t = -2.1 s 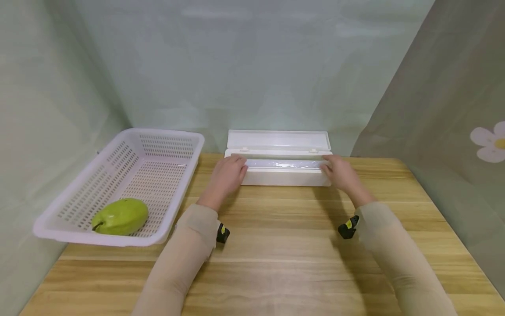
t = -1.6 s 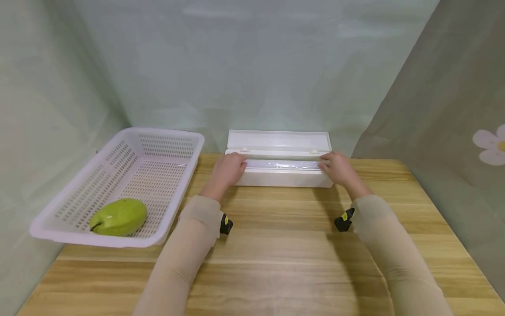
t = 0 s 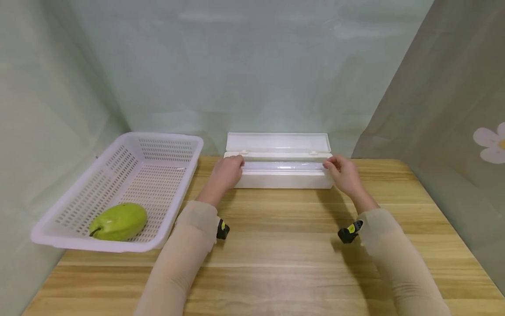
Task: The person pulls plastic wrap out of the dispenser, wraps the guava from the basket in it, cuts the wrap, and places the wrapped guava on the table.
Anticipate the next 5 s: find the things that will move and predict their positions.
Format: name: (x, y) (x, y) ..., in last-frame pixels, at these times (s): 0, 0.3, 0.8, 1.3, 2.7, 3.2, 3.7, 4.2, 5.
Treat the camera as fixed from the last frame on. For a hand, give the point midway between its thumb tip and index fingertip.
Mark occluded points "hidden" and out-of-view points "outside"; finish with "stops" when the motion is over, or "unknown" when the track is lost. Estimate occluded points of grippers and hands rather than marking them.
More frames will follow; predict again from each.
left hand: (233, 165) (232, 165) (229, 164) (224, 164) (223, 168) stops
right hand: (318, 163) (319, 164) (321, 164) (322, 166) (323, 171) (325, 170) stops

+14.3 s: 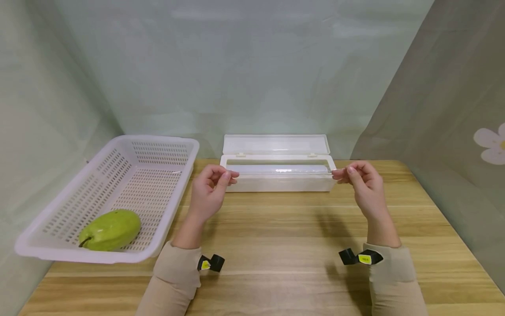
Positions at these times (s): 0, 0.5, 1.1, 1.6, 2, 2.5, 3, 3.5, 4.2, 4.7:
clear plastic wrap: (283, 173) (284, 173) (284, 173) (285, 173) (285, 172) (285, 173) (285, 179) (286, 186) (286, 196) (286, 202)
left hand: (220, 174) (219, 174) (218, 173) (217, 173) (217, 172) (216, 175) (217, 182) (220, 192) (223, 210) (224, 221)
right hand: (339, 170) (341, 170) (343, 169) (345, 169) (347, 169) (348, 170) (348, 178) (346, 188) (343, 204) (339, 213)

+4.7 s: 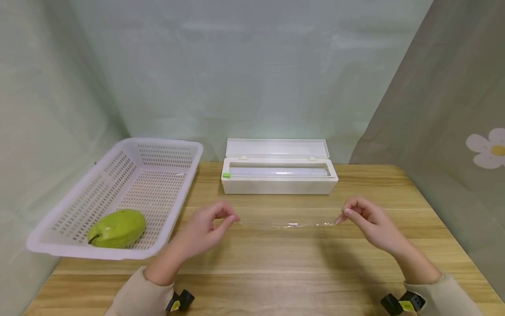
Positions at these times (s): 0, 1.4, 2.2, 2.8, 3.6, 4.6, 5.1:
clear plastic wrap: (286, 203) (281, 211) (280, 214) (279, 216) (279, 218) (281, 210) (279, 213)
left hand: (226, 220) (230, 242) (230, 246) (230, 248) (232, 251) (227, 235) (221, 246)
right hand: (337, 214) (322, 233) (320, 241) (319, 246) (316, 247) (327, 234) (323, 243)

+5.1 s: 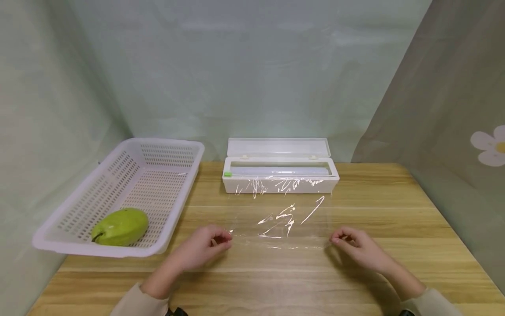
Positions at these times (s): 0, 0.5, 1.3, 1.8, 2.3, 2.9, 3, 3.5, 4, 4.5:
left hand: (222, 244) (218, 249) (203, 222) (180, 209) (163, 200) (147, 199) (144, 200) (131, 208) (124, 216) (120, 219)

